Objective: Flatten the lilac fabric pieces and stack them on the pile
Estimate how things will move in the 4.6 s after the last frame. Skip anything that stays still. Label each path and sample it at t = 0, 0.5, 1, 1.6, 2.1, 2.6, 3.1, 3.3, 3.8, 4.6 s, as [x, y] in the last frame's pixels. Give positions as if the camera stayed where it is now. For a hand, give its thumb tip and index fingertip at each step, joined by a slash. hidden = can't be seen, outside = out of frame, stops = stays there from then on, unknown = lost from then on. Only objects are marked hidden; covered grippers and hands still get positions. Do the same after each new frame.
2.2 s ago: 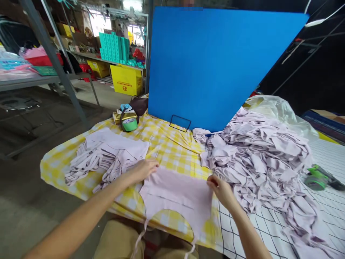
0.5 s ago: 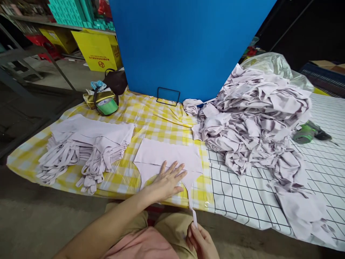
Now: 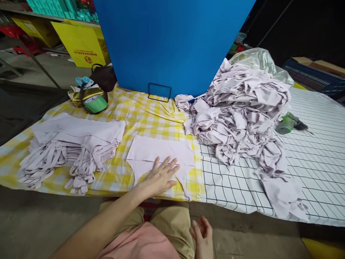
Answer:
right hand: [195, 221]/[198, 217] [183, 207]/[184, 206] [210, 219]/[196, 226] [182, 208]/[177, 214] unknown

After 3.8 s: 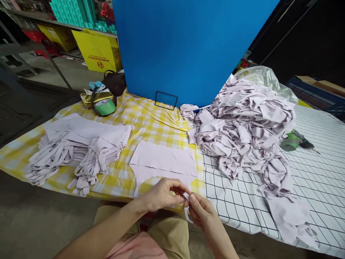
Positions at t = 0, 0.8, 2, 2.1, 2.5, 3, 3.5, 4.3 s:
left hand: [186, 201]/[191, 195] [183, 194]/[186, 197] [174, 171]/[177, 171] [175, 170]/[176, 171] [176, 167]/[177, 168] [177, 167]/[177, 168] [176, 167]/[176, 170] [169, 179]/[177, 172]
right hand: [190, 193]/[186, 207] [190, 194]/[188, 208] [187, 172]/[184, 176] [186, 172]/[183, 175] [185, 170]/[183, 174] [187, 170]/[183, 171] [185, 168]/[181, 170] [188, 219]/[187, 221]

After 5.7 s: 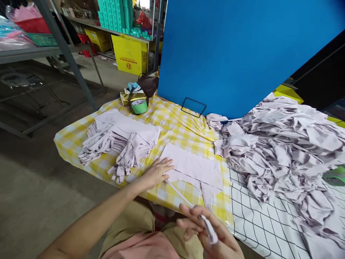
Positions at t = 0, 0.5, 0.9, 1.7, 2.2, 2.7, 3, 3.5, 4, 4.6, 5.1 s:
left hand: [168, 176]/[176, 168] [168, 176]/[175, 168] [167, 176]/[175, 168] [181, 177]/[179, 181] [175, 175]/[176, 178] [177, 177]/[175, 180] [174, 169]/[179, 168] [178, 165]/[178, 167] [178, 165]/[178, 167] [178, 164]/[178, 166] [176, 164]/[178, 168]
right hand: [205, 220]/[193, 205] [219, 180]/[211, 182] [219, 171]/[211, 175] [182, 180]/[176, 185] [182, 177]/[177, 179] [181, 180]/[175, 179] [185, 170]/[182, 174] [184, 168]/[183, 173] [185, 166]/[184, 171] [183, 165]/[180, 168] [179, 185]/[176, 194]

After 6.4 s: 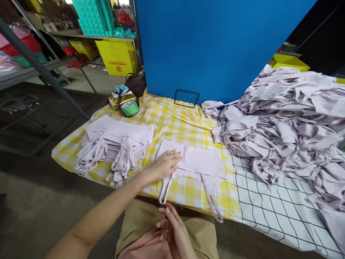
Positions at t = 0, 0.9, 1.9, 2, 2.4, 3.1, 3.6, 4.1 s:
lilac fabric camisole with straps: [190, 163] [190, 163] [192, 163] [193, 163] [193, 165] [113, 133] [122, 134] [120, 133]
left hand: [177, 166]/[183, 159] [181, 176]/[189, 164] unknown
right hand: [167, 208]/[164, 203] [176, 215]/[176, 214] [231, 167]/[230, 167] [228, 164]/[228, 165] [217, 154]/[221, 157] [141, 118]/[147, 124] [152, 128]/[151, 128] [238, 132]/[231, 131]

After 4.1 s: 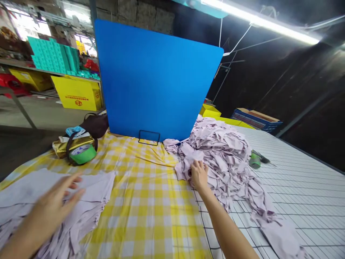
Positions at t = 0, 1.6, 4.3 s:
lilac fabric camisole with straps: [192, 159] [160, 239] [147, 214]
left hand: [83, 188]/[82, 175] [131, 255]/[146, 227] [146, 229]/[144, 230]
right hand: [192, 168]/[188, 168] [184, 236]/[175, 240] [134, 214]/[132, 201]

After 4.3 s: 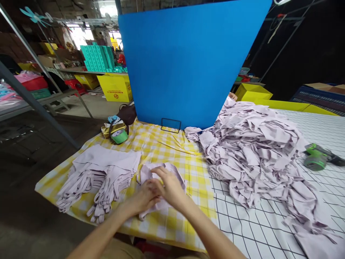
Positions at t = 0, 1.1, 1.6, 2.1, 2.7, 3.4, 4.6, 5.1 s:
lilac fabric camisole with straps: [162, 186] [173, 192] [170, 179] [166, 192] [160, 181] [141, 200] [147, 204] [151, 201]
left hand: [161, 196]/[159, 196] [124, 195]/[123, 201] [136, 168]/[136, 173] [172, 182]/[166, 185] [130, 169]/[132, 175] [144, 172]/[134, 181] [125, 188]/[116, 196] [84, 197]/[73, 209]
right hand: [151, 183]/[150, 174] [222, 175]/[229, 189] [209, 171]/[207, 179] [166, 177]/[173, 182] [204, 181]/[196, 174] [170, 200]/[167, 194] [168, 191]/[166, 191] [224, 196]/[228, 202]

